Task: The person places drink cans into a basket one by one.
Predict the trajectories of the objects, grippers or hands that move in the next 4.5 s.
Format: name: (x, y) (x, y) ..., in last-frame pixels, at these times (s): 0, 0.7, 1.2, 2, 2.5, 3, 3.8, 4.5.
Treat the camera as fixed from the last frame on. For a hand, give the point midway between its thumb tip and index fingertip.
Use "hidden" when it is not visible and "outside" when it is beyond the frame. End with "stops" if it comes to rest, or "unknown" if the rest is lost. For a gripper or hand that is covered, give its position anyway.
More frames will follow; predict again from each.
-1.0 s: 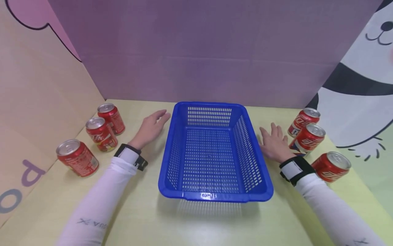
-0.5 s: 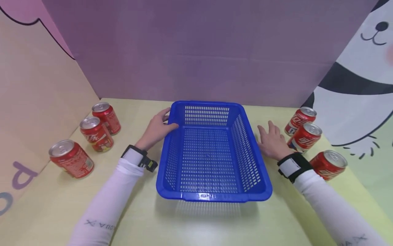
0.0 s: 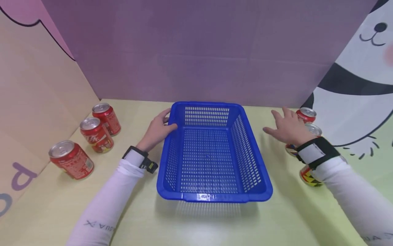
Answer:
red cola can with blue and white band: (307, 135) (303, 140) (302, 141) (290, 116) (243, 87) (198, 115) (188, 122) (188, 122)
right hand: (268, 119) (297, 128) (297, 136) (289, 113) (244, 86) (194, 115) (186, 117) (246, 121)

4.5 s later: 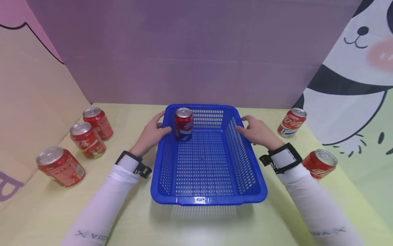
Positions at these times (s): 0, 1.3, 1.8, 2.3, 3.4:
red cola can: (98, 124) (98, 124) (101, 123) (104, 122) (175, 84)
left hand: (169, 119) (114, 105) unknown

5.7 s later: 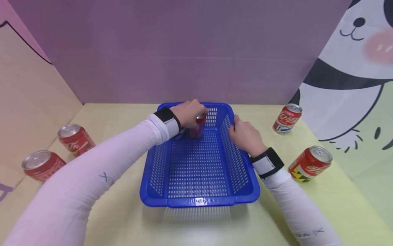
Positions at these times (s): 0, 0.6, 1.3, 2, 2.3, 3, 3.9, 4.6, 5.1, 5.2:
red cola can with yellow and black band: (310, 164) (310, 164) (310, 164) (310, 164) (310, 164) (310, 164) (308, 165) (305, 163) (294, 153) (292, 149)
left hand: (202, 124) (201, 103) (160, 118) (162, 125) stops
right hand: (234, 120) (234, 120) (233, 120) (233, 120) (235, 119) (282, 131) (293, 157) (298, 163) (288, 153) (287, 150)

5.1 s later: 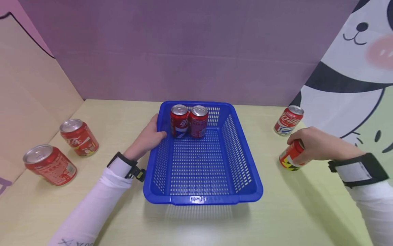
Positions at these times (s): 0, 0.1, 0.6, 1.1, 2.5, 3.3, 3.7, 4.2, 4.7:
red cola can with yellow and black band: (295, 154) (293, 151) (284, 131) (268, 115) (225, 124) (219, 126) (217, 126) stops
right hand: (290, 154) (288, 152) (281, 134) (266, 120) (222, 128) (217, 129) (215, 129) (215, 126) (216, 122)

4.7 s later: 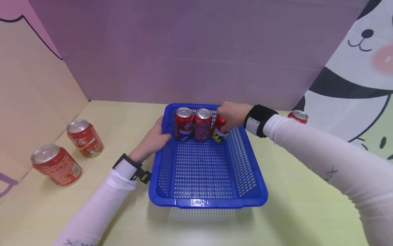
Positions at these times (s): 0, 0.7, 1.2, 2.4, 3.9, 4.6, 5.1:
red cola can with yellow picture: (85, 139) (85, 139) (85, 139) (85, 139) (85, 139) (92, 140) (97, 139)
left hand: (170, 125) (170, 125) (170, 127) (171, 127) (96, 127) (102, 137) (104, 137)
right hand: (220, 126) (217, 124) (241, 105) (238, 124) stops

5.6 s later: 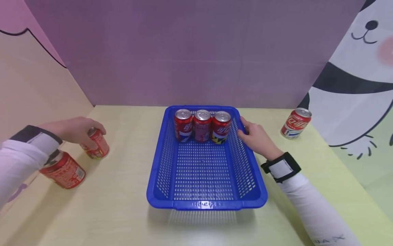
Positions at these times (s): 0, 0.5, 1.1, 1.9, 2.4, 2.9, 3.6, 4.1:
red cola can with yellow picture: (95, 142) (110, 124) (143, 99) (179, 123) (179, 132) (179, 135) (183, 140) (183, 140)
left hand: (103, 140) (115, 123) (149, 104) (181, 127) (183, 138) (182, 142) (188, 147) (190, 138)

